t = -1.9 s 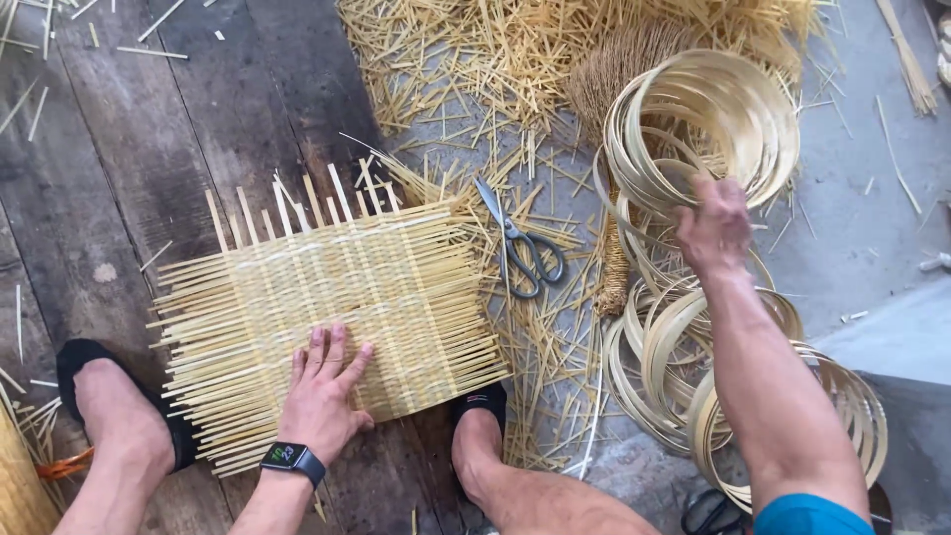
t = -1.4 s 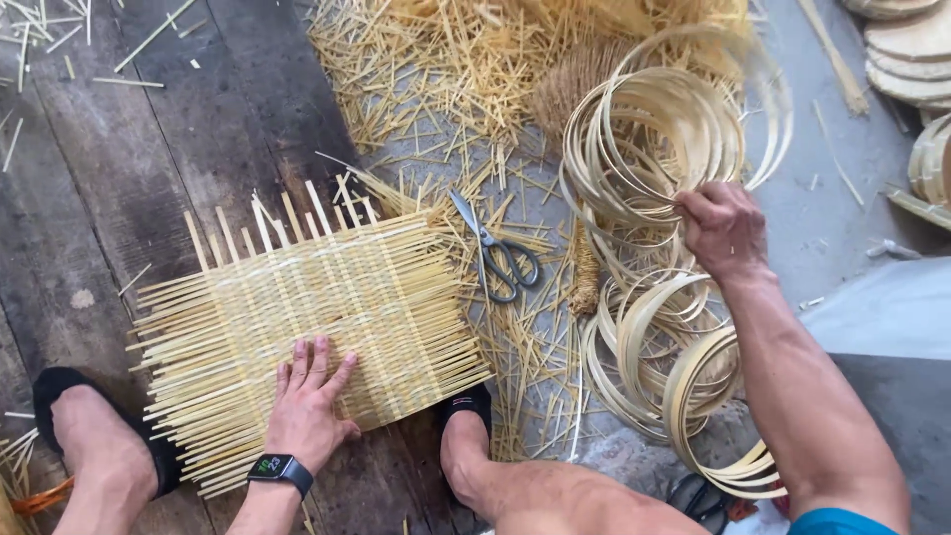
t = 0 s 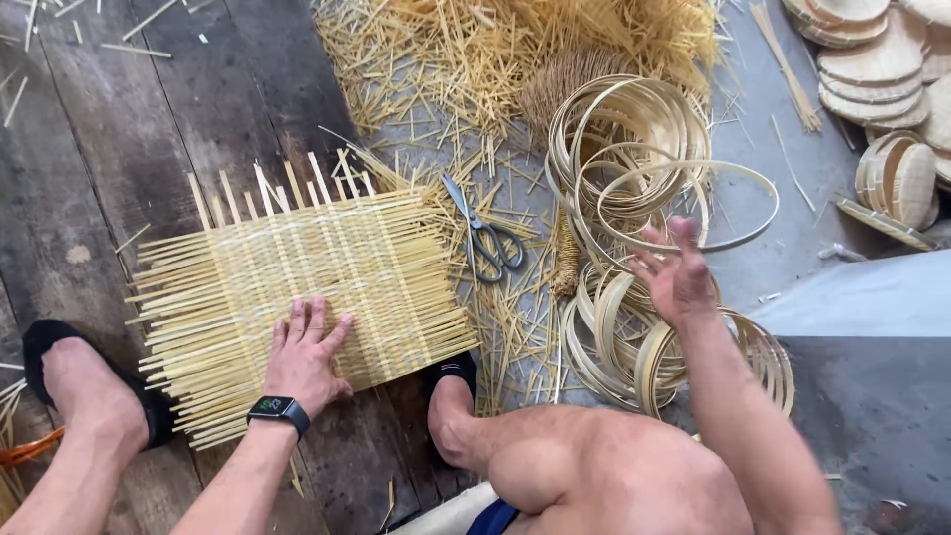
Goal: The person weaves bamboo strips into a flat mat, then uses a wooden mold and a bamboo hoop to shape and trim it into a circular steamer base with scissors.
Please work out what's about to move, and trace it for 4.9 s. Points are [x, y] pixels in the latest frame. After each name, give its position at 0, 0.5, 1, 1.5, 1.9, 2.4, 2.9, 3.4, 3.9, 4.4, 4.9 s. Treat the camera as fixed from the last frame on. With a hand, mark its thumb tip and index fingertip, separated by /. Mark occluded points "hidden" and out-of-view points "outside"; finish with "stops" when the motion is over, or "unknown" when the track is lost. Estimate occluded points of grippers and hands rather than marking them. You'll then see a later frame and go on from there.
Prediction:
single bamboo hoop: [688, 205] [484, 191] [382, 318] [372, 379] [306, 304] [284, 270] [307, 298] [314, 307] [325, 313] [318, 324] [319, 303]
left hand: [348, 393]/[348, 315] [313, 264]/[318, 265] [248, 276]/[275, 264] [194, 242]/[253, 319] [90, 290]/[134, 299] [130, 291]/[169, 287] [230, 329]/[208, 318] [232, 334]/[221, 320] [251, 347]/[237, 345] [223, 298]/[229, 288] [293, 285]/[298, 265]
right hand: [693, 224]/[669, 223] [572, 283]/[560, 282] [318, 221]/[306, 180] [267, 298]/[262, 288] [388, 177]/[370, 201] [382, 227]/[380, 217] [382, 268]/[388, 258] [389, 278]/[393, 260] [396, 283]/[399, 268] [378, 278]/[386, 260] [317, 402]/[292, 341]

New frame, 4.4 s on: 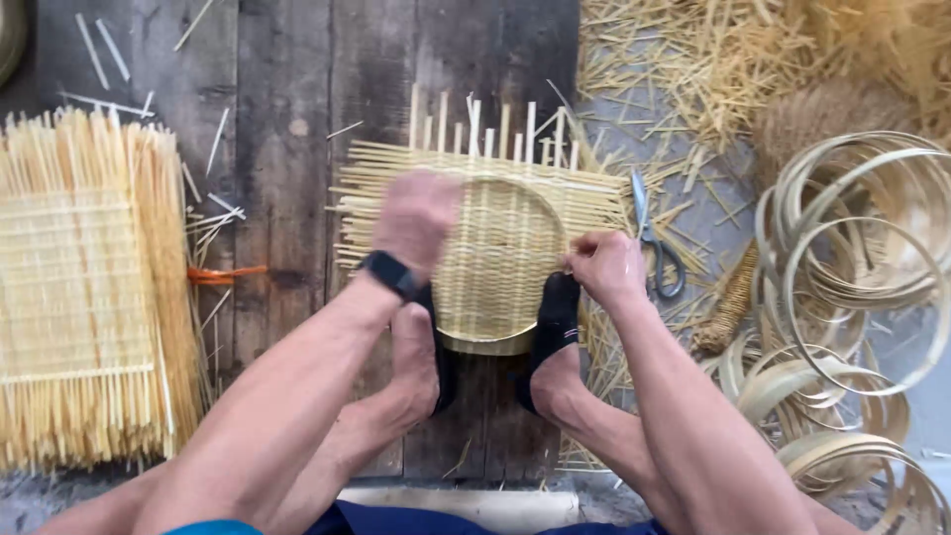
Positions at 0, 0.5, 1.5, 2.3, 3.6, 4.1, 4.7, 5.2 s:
woven bamboo mat: [484, 245] [489, 216] [497, 237] [493, 251] [486, 259] [497, 265] [481, 234] [467, 216]
single bamboo hoop: [487, 260] [497, 241] [499, 255] [499, 256] [492, 263] [499, 270] hidden hidden
round wooden mold: hidden hidden hidden hidden hidden hidden [485, 241] [473, 217]
left hand: [436, 201]/[446, 194] [501, 219]/[515, 203] [501, 171]/[507, 159] [509, 165]/[493, 182] [438, 186]/[429, 213] [474, 183]/[432, 162] [458, 327]/[475, 321] [518, 235]/[447, 165]
right hand: [565, 246]/[580, 232] [454, 331]/[460, 266] [467, 327]/[458, 278] [521, 182]/[520, 177] [464, 237]/[476, 200] [442, 337]/[435, 288] [660, 281]/[662, 276] [617, 275]/[611, 275]

